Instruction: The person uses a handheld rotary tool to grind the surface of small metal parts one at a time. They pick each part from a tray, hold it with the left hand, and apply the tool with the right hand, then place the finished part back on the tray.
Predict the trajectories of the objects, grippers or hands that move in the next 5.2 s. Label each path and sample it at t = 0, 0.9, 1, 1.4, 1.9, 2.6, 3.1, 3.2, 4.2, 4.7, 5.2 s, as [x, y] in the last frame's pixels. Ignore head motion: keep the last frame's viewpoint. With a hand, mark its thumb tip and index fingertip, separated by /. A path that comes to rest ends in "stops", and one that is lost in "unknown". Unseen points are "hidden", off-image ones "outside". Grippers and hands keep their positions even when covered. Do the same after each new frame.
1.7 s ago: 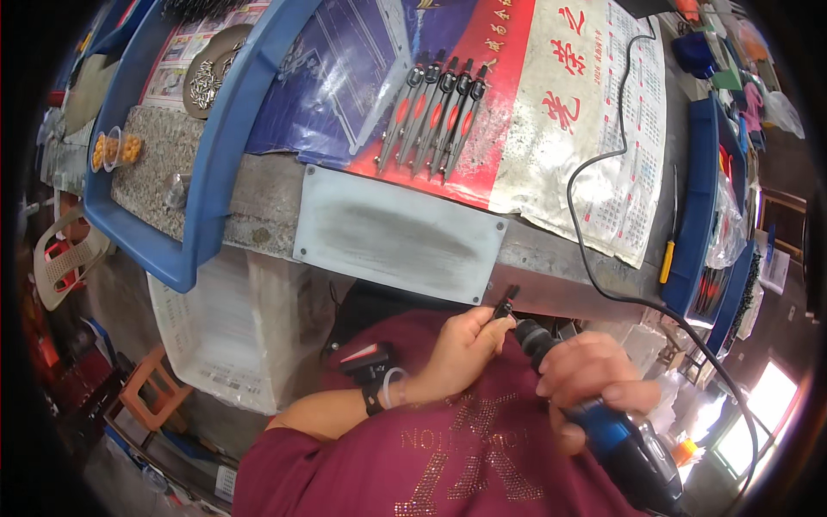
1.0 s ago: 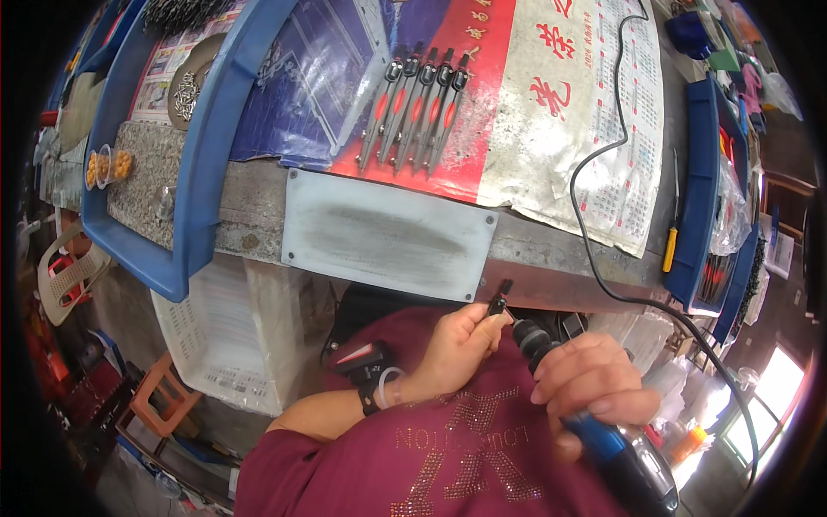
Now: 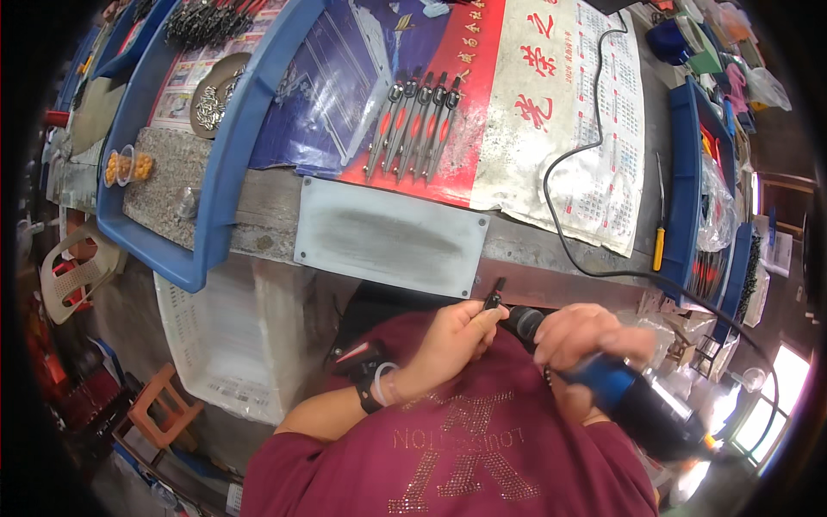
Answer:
blue and black corded rotary tool: [615, 385] [611, 285] [612, 284] [597, 281] [604, 271] [612, 297] [610, 282] [611, 281] [608, 292] [595, 309] [586, 296]
grey and red drafting compass: [486, 314] [510, 328] [520, 326] [530, 319] [522, 289] [361, 127] [375, 120] stops
grey and red drafting compass: hidden hidden hidden hidden hidden hidden hidden hidden [505, 232] [499, 358] [474, 345]
left hand: [496, 312]/[507, 325] [522, 330]/[522, 312] [517, 329]/[527, 304] [518, 325]/[527, 301] [496, 284]/[498, 258] [362, 106]/[353, 101] [384, 49]/[378, 35] [402, 25]/[399, 9] [532, 232]/[530, 210] [527, 330]/[526, 357] [487, 314]/[487, 336]
right hand: [548, 400]/[614, 339] [591, 317]/[563, 275] [592, 317]/[566, 276] [582, 303]/[556, 269] [584, 286]/[571, 252] [590, 312]/[582, 273] [587, 298]/[580, 262] [587, 298]/[581, 263] [578, 315]/[574, 276] [574, 335]/[559, 294] [559, 321]/[555, 283]

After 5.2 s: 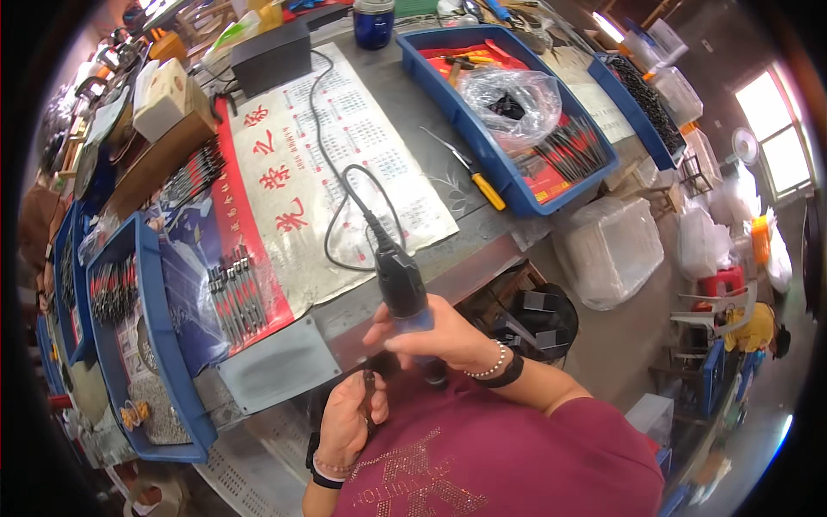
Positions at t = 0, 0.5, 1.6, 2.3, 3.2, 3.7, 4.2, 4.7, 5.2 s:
blue and black corded rotary tool: [408, 308] [396, 331] [442, 331] [413, 362] [380, 415] [371, 408] [355, 412] [355, 406] [378, 407]
grey and red drafting compass: [370, 398] [386, 402] [386, 387] [383, 380] [389, 371] stops
left hand: [357, 373]/[380, 385] [376, 377]/[399, 383] [370, 364]/[400, 363] [367, 364]/[393, 369] [389, 365]/[403, 358] [393, 366]/[405, 357] [398, 364]/[411, 364] [396, 364]/[409, 371] [394, 362]/[406, 360]
right hand: [389, 346]/[379, 320] [381, 360]/[371, 345] [412, 375]/[403, 332] [399, 396]/[386, 363] [380, 442]/[357, 394] [373, 435]/[354, 388] [354, 434]/[338, 391] [349, 430]/[339, 390] [376, 435]/[365, 383]

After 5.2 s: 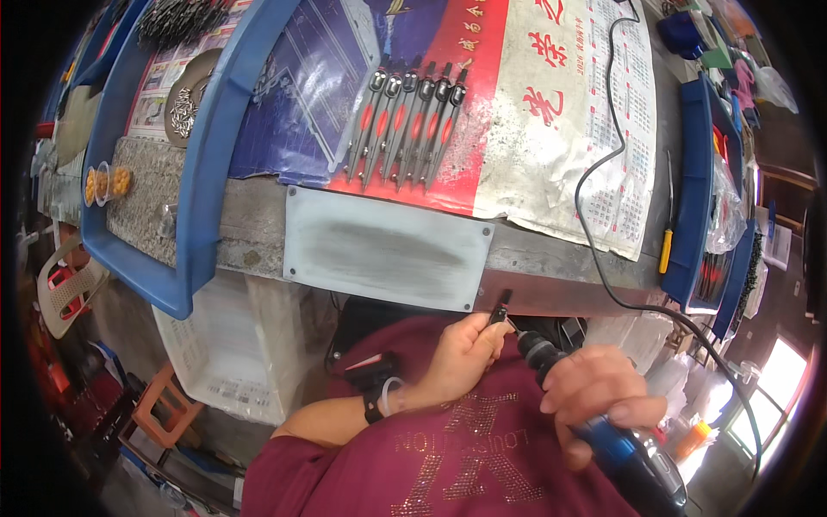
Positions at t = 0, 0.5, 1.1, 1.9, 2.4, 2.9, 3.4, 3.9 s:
blue and black corded rotary tool: [607, 439] [605, 432] [608, 423] [543, 311] [579, 267] [625, 292] [587, 318] [594, 317]
grey and red drafting compass: [491, 328] [490, 330] [489, 329] [487, 382] [496, 361] [440, 303] [327, 123] [334, 113]
left hand: [503, 324]/[513, 329] [502, 327]/[511, 333] [501, 327]/[509, 333] [498, 345]/[517, 377] [507, 313]/[528, 339] [437, 254]/[466, 235] [332, 95]/[326, 88] [330, 94]/[325, 85]
right hand: [552, 452]/[616, 412] [543, 441]/[601, 399] [549, 433]/[596, 389] [529, 361]/[497, 316] [584, 269]/[536, 251] [604, 310]/[586, 270] [558, 345]/[556, 303] [567, 340]/[564, 301]

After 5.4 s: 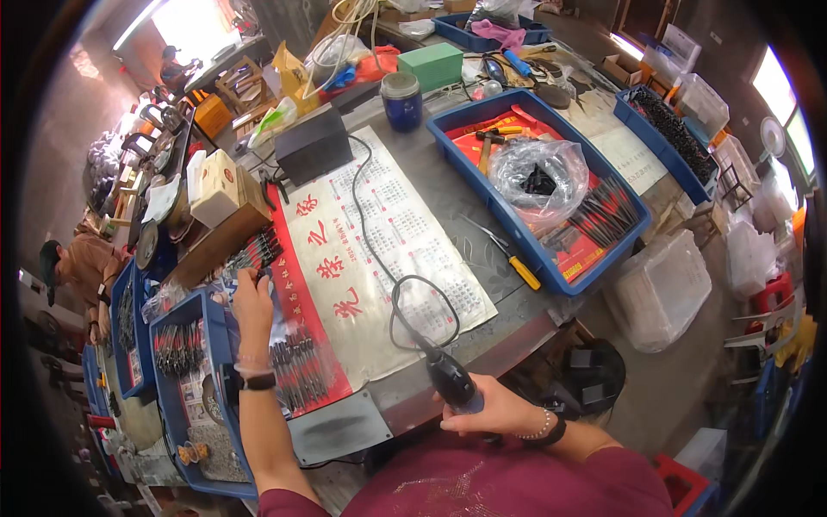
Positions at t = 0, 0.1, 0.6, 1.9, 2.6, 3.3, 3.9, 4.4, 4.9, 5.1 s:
blue and black corded rotary tool: [460, 392] [461, 388] [467, 390] [462, 412] [456, 412] [427, 476] [433, 394] [437, 390] [414, 476] [404, 476]
grey and red drafting compass: [256, 278] [274, 310] [413, 442] [432, 436] [433, 434] [432, 435] [426, 436] [431, 436] stops
left hand: [268, 280]/[261, 276] [293, 315]/[286, 303] [416, 438]/[432, 431] [421, 425]/[443, 429] [422, 426]/[445, 427] [433, 430]/[448, 425] [417, 427]/[441, 430] [430, 429]/[444, 427] [438, 430]/[449, 424] [439, 430]/[450, 424]
right hand: [444, 428]/[438, 403] [444, 423]/[436, 397] [445, 425]/[440, 395] [445, 443]/[438, 410] [443, 440]/[435, 410] [430, 499]/[408, 462] [423, 423]/[419, 395] [427, 421]/[419, 387] [416, 494]/[399, 458] [409, 494]/[390, 460]

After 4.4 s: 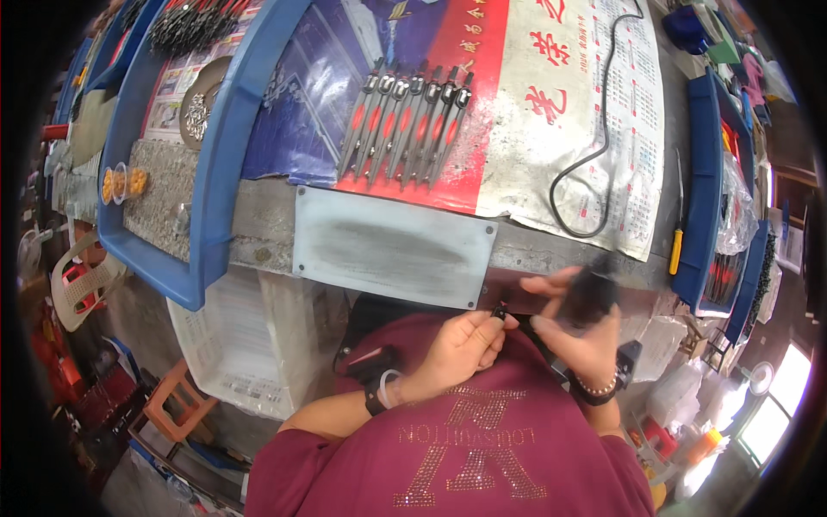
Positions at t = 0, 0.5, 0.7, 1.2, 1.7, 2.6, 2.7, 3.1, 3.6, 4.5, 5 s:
blue and black corded rotary tool: [585, 301] [600, 450] [590, 447] [583, 447] [573, 446] [592, 440] [596, 450] [593, 439] [590, 435] [578, 265] [613, 297]
grey and red drafting compass: [492, 327] [494, 328] [496, 328] [498, 329] [498, 329] [498, 327] [498, 326] [495, 327] [497, 329] [487, 350] [503, 332]
left hand: [498, 320]/[514, 327] [505, 326]/[518, 327] [507, 327]/[520, 328] [509, 328]/[521, 331] [510, 330]/[520, 330] [507, 327]/[517, 332] [507, 325]/[517, 329] [507, 324]/[518, 330] [508, 331]/[515, 337] [490, 314]/[512, 351] [515, 337]/[522, 313]
right hand: [539, 324]/[559, 277] [538, 455]/[612, 422] [531, 453]/[600, 422] [526, 449]/[589, 421] [512, 439]/[570, 414] [531, 446]/[593, 409] [537, 452]/[603, 416] [533, 440]/[595, 407] [528, 432]/[577, 395] [554, 307]/[535, 269] [583, 336]/[561, 285]

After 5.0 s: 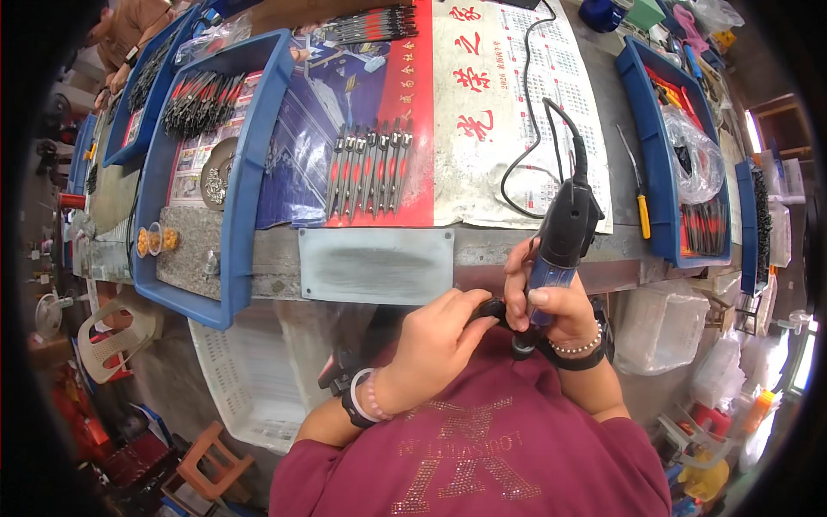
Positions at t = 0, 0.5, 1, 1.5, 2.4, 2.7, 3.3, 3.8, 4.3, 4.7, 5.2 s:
blue and black corded rotary tool: [557, 258] [552, 260] [569, 247] [559, 241] [562, 250] [571, 258] [579, 251] [593, 260] [589, 262] [582, 284] [566, 299]
grey and red drafting compass: [476, 315] [480, 317] [471, 333] [460, 318] [318, 177] [328, 175] hidden hidden [323, 174] stops
grey and red drafting compass: hidden hidden hidden hidden hidden hidden hidden [377, 45] [483, 159] [478, 317] [466, 334]
left hand: [488, 319]/[487, 295] [488, 325]/[482, 301] [475, 300]/[498, 318] [447, 282]/[484, 284] [318, 163]/[318, 152] [324, 152]/[316, 150] [369, 76]/[362, 69] [391, 58]/[389, 46] [499, 163]/[496, 141] [495, 308]/[499, 303] [473, 307]/[493, 320]
right hand: [535, 295]/[511, 262] [536, 284]/[512, 262] [553, 260]/[531, 240] [546, 250]/[524, 237] [541, 272]/[526, 248] [550, 279]/[535, 252] [558, 274]/[548, 246] [571, 279]/[564, 255] [561, 288]/[555, 255] [555, 308]/[550, 271] [529, 321]/[531, 285]

